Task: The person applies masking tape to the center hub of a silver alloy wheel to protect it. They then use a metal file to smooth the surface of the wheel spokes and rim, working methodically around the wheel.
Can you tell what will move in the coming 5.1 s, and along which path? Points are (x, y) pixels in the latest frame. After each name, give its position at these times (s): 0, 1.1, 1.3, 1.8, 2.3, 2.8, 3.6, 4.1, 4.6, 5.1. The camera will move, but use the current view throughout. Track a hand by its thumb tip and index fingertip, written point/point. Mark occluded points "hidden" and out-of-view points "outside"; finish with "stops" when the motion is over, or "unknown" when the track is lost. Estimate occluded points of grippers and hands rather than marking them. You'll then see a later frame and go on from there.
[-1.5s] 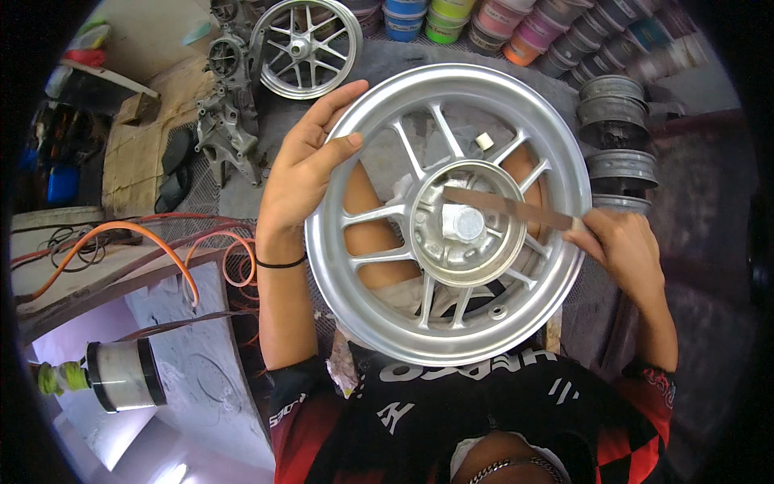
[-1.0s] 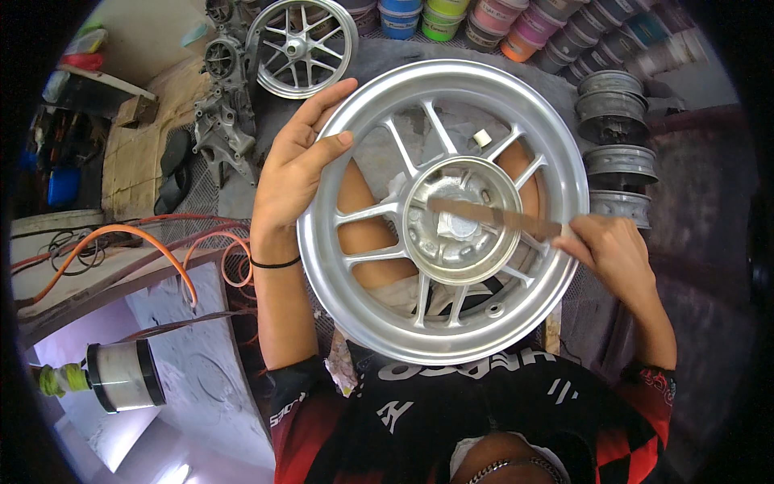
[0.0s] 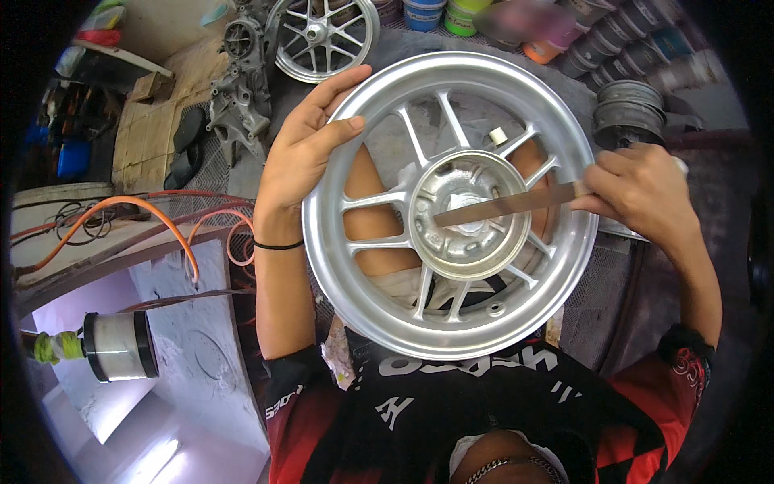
long flat metal file: (536, 200) (547, 213) (531, 190) (533, 198) (537, 220) (547, 225) (654, 200) (667, 163) (577, 93) (489, 51)
left hand: (366, 121)/(370, 73) (363, 121)/(367, 74) (363, 118)/(365, 71) (363, 111)/(355, 63) (404, 153)/(420, 113) (445, 199)/(459, 173) (505, 337)/(501, 316) (239, 270)/(261, 266) (282, 297)/(276, 289) (277, 297)/(275, 281)
right hand: (583, 215)/(610, 192) (586, 218)/(613, 196) (576, 204)/(602, 181) (576, 212)/(599, 192) (578, 228)/(600, 209) (576, 239)/(598, 219) (646, 241)/(633, 242) (652, 184)/(643, 195) (569, 83)/(557, 96) (524, 97)/(508, 99)

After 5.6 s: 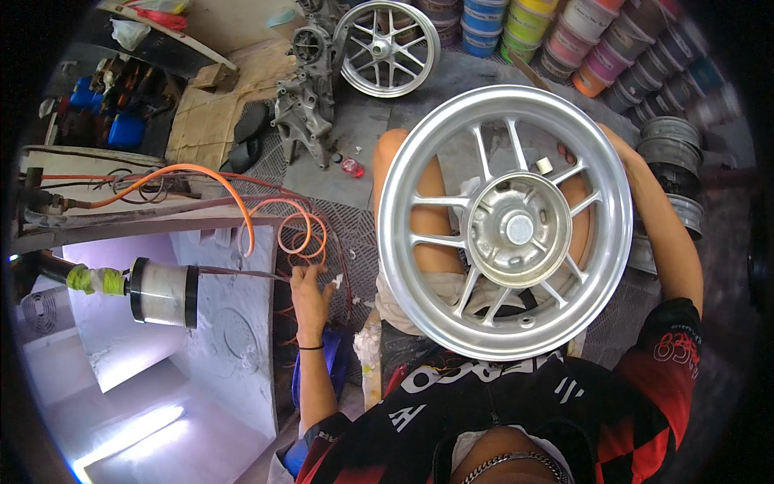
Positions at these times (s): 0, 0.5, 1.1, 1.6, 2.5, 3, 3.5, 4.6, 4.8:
large silver alloy wheel: (505, 224) (508, 221) (532, 220) (520, 282) (505, 213) (493, 214) stops
long flat metal file: (538, 80) (549, 81) (687, 99) (662, 177) (640, 192) (640, 238) (624, 228) (588, 254) (616, 254)
left hand: (324, 282)/(317, 259) (364, 255)/(386, 237) (351, 160)/(385, 148) (372, 217)/(392, 196) (383, 189)/(363, 140) (384, 187)/(364, 147) (379, 190)/(358, 148) (378, 189)/(355, 152) (376, 192)/(352, 154)
right hand: (568, 130)/(555, 132) (571, 130)/(560, 135) (671, 164)/(649, 171) (652, 190)/(641, 214) (647, 226)/(623, 245) (664, 267)/(685, 251) (651, 254)/(673, 242) (617, 288)/(642, 281) (640, 279)/(663, 275)

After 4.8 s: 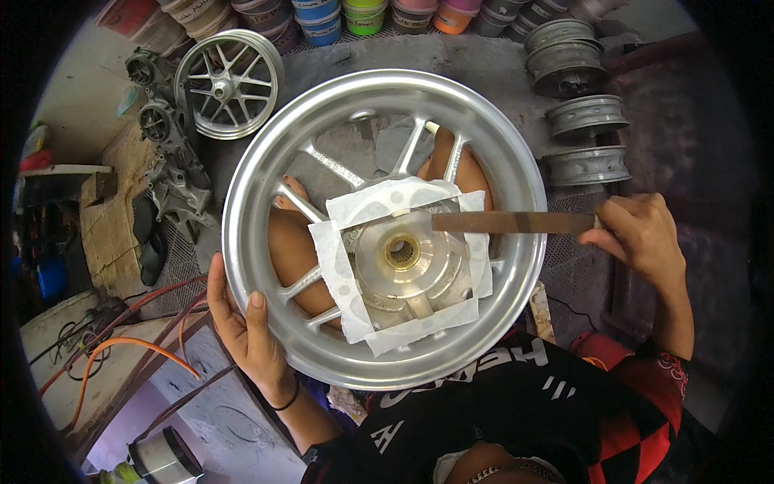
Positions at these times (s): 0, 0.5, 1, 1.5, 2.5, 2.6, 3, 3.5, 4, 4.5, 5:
large silver alloy wheel: (386, 232) (386, 231) (388, 231) (391, 232) (407, 237) (407, 237) (407, 237) (393, 238) (388, 241) (392, 242) hidden
long flat metal file: (544, 223) (512, 222) (542, 203) (530, 211) (564, 236) (558, 242) (553, 239) (527, 258) (562, 264) (549, 291) (551, 289)
crumpled white masking tape scrap: hidden hidden hidden hidden hidden hidden (201, 229) (223, 198) (220, 211) (217, 210) hidden
left hand: (254, 292)/(216, 258) (252, 291)/(216, 256) (253, 289)/(215, 255) (243, 298)/(198, 275) (427, 225)/(416, 150) (421, 238)/(419, 159) (228, 263)/(158, 233) (258, 248)/(202, 205) (256, 259)/(194, 220) (255, 258)/(191, 222) unknown
right hand: (583, 242)/(609, 225) (563, 239)/(591, 216) (584, 220)/(614, 199) (577, 227)/(606, 204) (601, 247)/(607, 211) (593, 250)/(598, 217) (586, 246)/(595, 217) (570, 272)/(579, 240) (601, 280)/(615, 253) (588, 307)/(602, 278) (590, 307)/(603, 274)

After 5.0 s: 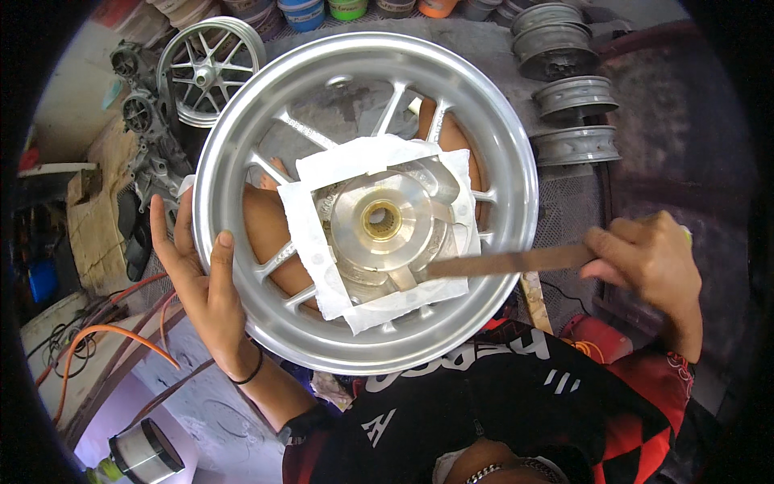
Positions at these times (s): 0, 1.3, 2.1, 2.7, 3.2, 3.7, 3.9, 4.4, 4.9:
large silver alloy wheel: hidden (395, 210) (395, 210) (369, 212) (363, 208) (371, 204) stops
long flat metal file: (544, 259) (610, 120) (581, 67) (452, 8) (549, 207) (556, 217) (552, 203) (546, 196) (530, 231)
crumpled white masking tape scrap: hidden hidden hidden (217, 293) (242, 36) (183, 170) (173, 228) (181, 226) (179, 226)
right hand: (588, 277)/(600, 242) (629, 156)/(618, 148) (594, 96)/(570, 104) (475, 15)/(468, 50) (569, 261)/(543, 267) (584, 229)/(604, 200) (583, 212)/(603, 182) (577, 207)/(591, 175) (569, 236)/(584, 201)

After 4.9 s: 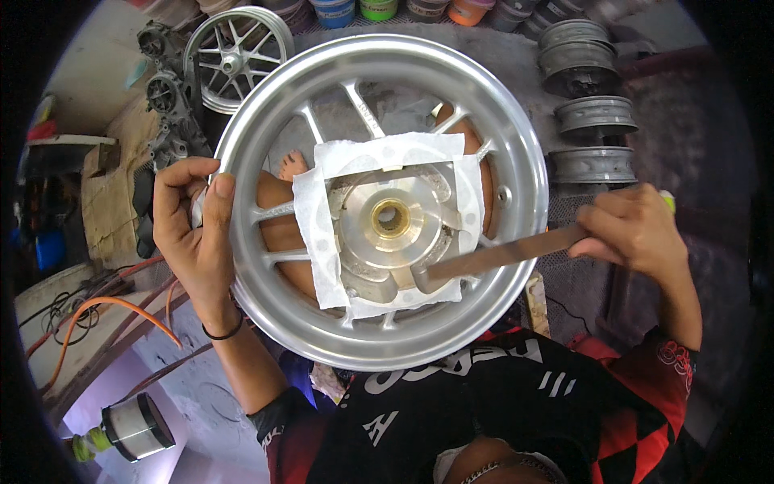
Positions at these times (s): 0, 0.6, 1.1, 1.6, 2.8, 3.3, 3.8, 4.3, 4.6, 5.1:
long flat metal file: (538, 246) (558, 258) (567, 250) (586, 243) (605, 198) (589, 228) (588, 205) (527, 189) (523, 189) (534, 201)
crumpled white masking tape scrap: (197, 209) (196, 211) (199, 198) (259, 178) hidden hidden hidden hidden (227, 262) (237, 254)
left hand: (224, 173)/(208, 164) (222, 175)/(205, 164) (218, 172)/(197, 148) (278, 220)/(183, 148) (453, 245)/(412, 133) (411, 251)/(350, 138) (216, 261)/(216, 283) (219, 269)/(232, 292) (247, 250)/(215, 250) (244, 259)/(227, 252)
right hand: (576, 254)/(595, 221) (597, 269)/(619, 240) (604, 267)/(625, 236) (613, 264)/(635, 238) (637, 231)/(648, 196) (627, 254)/(640, 214) (631, 233)/(653, 204) (576, 202)/(594, 171) (572, 206)/(589, 177) (574, 226)/(584, 200)

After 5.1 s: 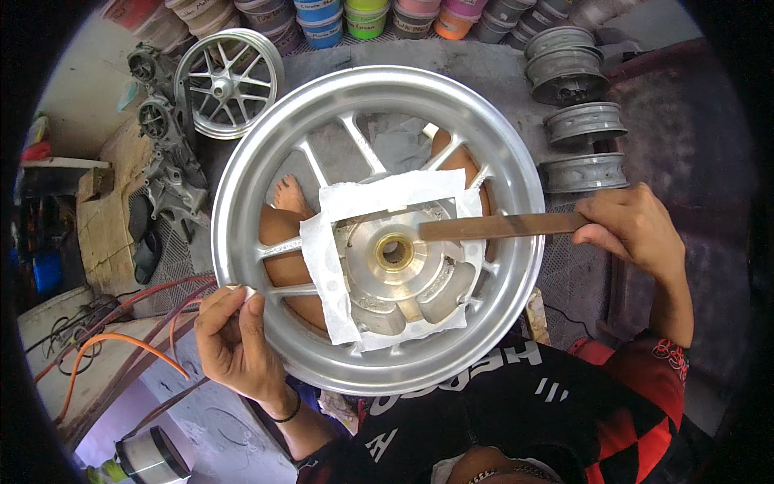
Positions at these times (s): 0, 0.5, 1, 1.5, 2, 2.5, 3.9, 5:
large silver alloy wheel: (380, 232) (381, 232) (381, 232) (381, 232) (381, 232) (381, 232) (381, 242) (332, 291)
long flat metal file: (530, 225) (495, 252) (540, 248) (568, 198) (579, 185) (574, 197) (545, 104) (479, 258)
crumpled white masking tape scrap: (243, 294) (234, 296) hidden hidden hidden hidden (224, 315) (171, 311)
left hand: (251, 299)/(233, 293) (243, 307)/(231, 308) (241, 316)/(231, 306) (427, 253)/(407, 247) (445, 236)/(429, 237) (416, 239)/(407, 252) (199, 298)/(235, 319) (183, 310)/(176, 320)
right hand: (569, 248)/(577, 221) (554, 273)/(561, 256) (573, 272)/(579, 264) (609, 225)/(603, 222) (615, 220)/(602, 223) (599, 228)/(599, 213) (565, 129)/(566, 165) (524, 290)/(540, 263)

